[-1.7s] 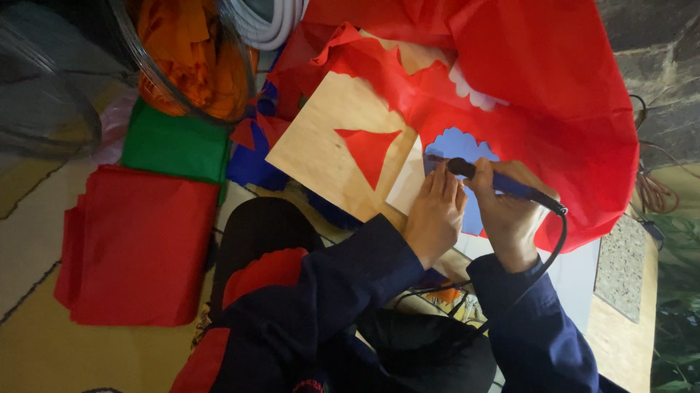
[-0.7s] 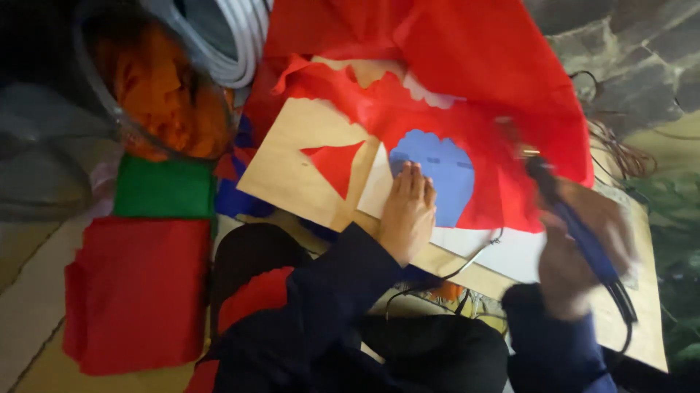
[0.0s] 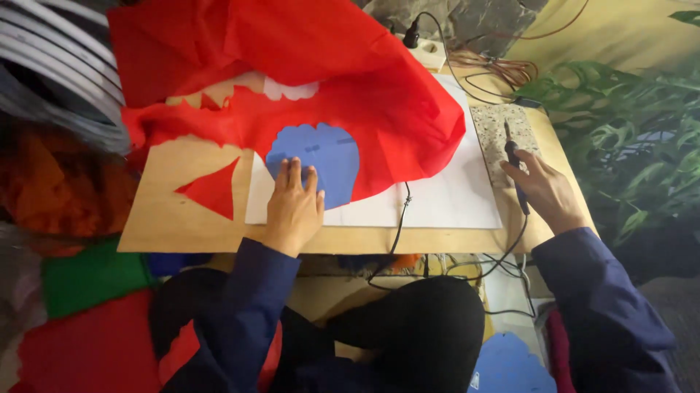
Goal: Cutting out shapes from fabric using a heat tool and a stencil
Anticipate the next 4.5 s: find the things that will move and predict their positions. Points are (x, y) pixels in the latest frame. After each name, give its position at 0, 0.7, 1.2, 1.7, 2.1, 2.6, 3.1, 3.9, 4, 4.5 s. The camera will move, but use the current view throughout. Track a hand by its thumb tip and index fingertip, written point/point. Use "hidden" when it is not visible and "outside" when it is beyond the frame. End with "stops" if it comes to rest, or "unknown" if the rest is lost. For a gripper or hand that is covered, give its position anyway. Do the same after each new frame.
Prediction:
blue soldering iron: (516, 170) (499, 163) stops
large red fabric sheet: (323, 66) (323, 66) (323, 66) (323, 66) (320, 70) (318, 68) (314, 63) (306, 65) stops
left hand: (320, 193)/(311, 168) (319, 192)/(310, 168) (320, 194)/(309, 171) (305, 191)/(300, 189) (255, 140)/(242, 145) (272, 119)/(242, 96) (255, 103)/(250, 101) (305, 164)/(297, 138) (316, 172)/(300, 142) (336, 190)/(321, 152)
right hand: (534, 178)/(506, 165) (539, 180)/(509, 154) (341, 181)/(322, 166) (286, 162)/(280, 151) (286, 167)/(280, 152) (283, 166)/(277, 150) (282, 166)/(277, 152) (315, 154)/(299, 142) (318, 150)/(301, 135) (332, 137)/(334, 119)

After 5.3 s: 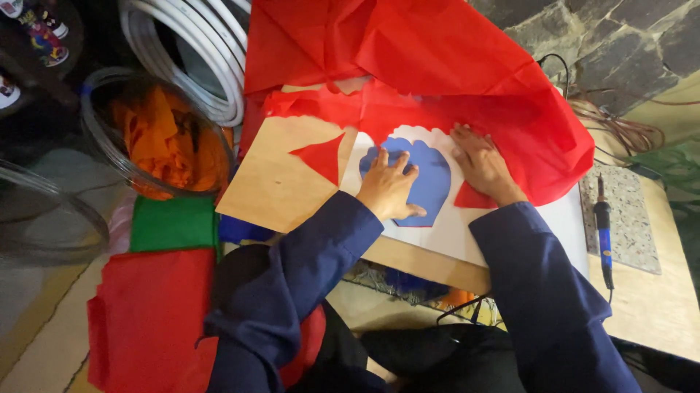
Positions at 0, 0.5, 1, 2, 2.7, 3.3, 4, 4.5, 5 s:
blue petal stencil: (411, 181) (412, 180) (413, 180) (419, 171) (423, 146) (415, 156) (420, 164) (456, 230) (496, 257)
red fabric petal cutout: hidden hidden hidden hidden (392, 194) (386, 198) (389, 188) (393, 173) (395, 151)
left hand: (424, 212)/(414, 167) (426, 214)/(415, 169) (421, 209)/(410, 167) (290, 134)/(335, 158) (390, 163)/(394, 179) (393, 174)/(384, 172) (379, 159)/(373, 162) (363, 162)/(375, 150) (368, 148)/(368, 152)
right hand: (451, 148)/(450, 133) (454, 156)/(451, 149) (414, 166)/(448, 150) (444, 157)/(455, 144) (455, 138)/(457, 138) (446, 143)/(447, 143) (451, 156)/(452, 138) (500, 209)/(513, 152) (559, 267)/(580, 221)

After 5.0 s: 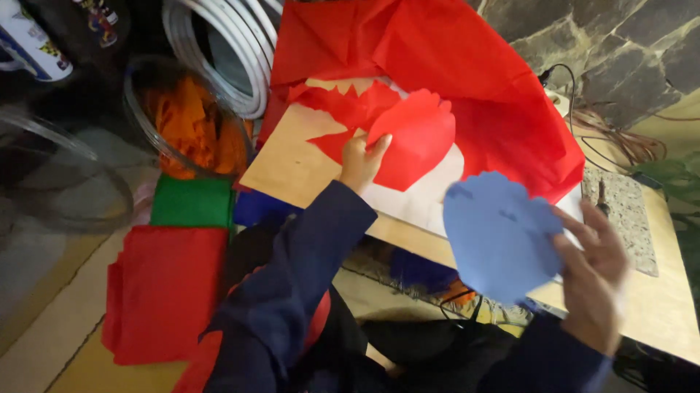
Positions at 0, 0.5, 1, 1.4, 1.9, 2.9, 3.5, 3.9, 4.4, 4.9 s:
blue petal stencil: (501, 235) (456, 203) (458, 199) (454, 201) (454, 201) (454, 201) (454, 201) (458, 201) (452, 197) (536, 237)
large red fabric sheet: (448, 71) (448, 71) (448, 71) (448, 71) (448, 71) (448, 71) (448, 71) (448, 71) (456, 89) (457, 95)
red fabric petal cutout: (412, 139) (358, 173) (304, 262) (324, 269) (405, 255) (278, 319) (279, 323) (307, 333) stops
left hand: (388, 136)/(386, 141) (333, 187)/(332, 185) (280, 255)/(282, 262) (292, 267)/(299, 255) (262, 294)/(259, 273) (237, 300)/(219, 291) (240, 300)/(219, 283) (312, 203)/(304, 174) (421, 155)/(407, 133) (407, 157)/(404, 139)
right hand: (559, 241)/(580, 203) (498, 213)/(519, 194) (481, 218)/(509, 190) (421, 333)/(389, 276) (413, 284)/(414, 276) (293, 353)/(288, 363) (341, 325)/(348, 308) (418, 249)/(448, 214) (440, 232)/(432, 217) (560, 283)/(565, 297)

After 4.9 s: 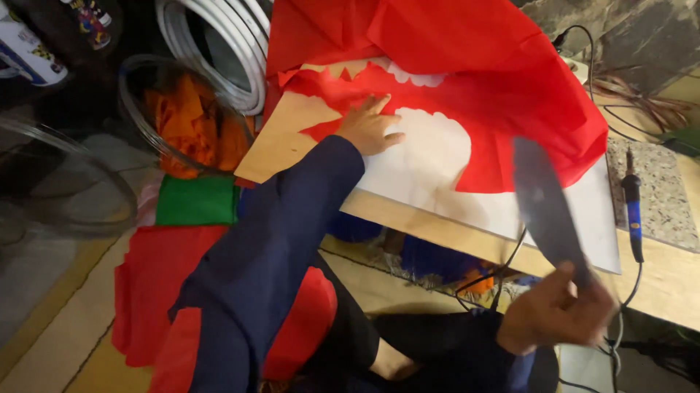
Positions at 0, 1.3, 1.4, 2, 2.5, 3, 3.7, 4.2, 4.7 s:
blue petal stencil: (547, 210) (370, 155) (356, 147) (356, 147) (356, 147) (356, 147) (356, 147) (358, 145) (427, 152)
large red fabric sheet: (454, 66) (418, 97) (413, 95) (406, 80) (407, 77) (415, 83) (417, 88) (413, 96) (421, 89)
left hand: (404, 136)/(401, 118) (400, 201)/(388, 179) (397, 197)/(383, 183) (399, 192)/(391, 171) (412, 182)/(409, 154) (412, 188)/(406, 157) (414, 180)/(395, 147) (414, 175)/(398, 159) (379, 167)/(379, 147)
right hand: (577, 260)/(584, 275) (382, 227)/(384, 188) (442, 178)/(453, 145) (509, 75)/(499, 79) (515, 79)/(513, 70) (537, 78)/(536, 57) unknown

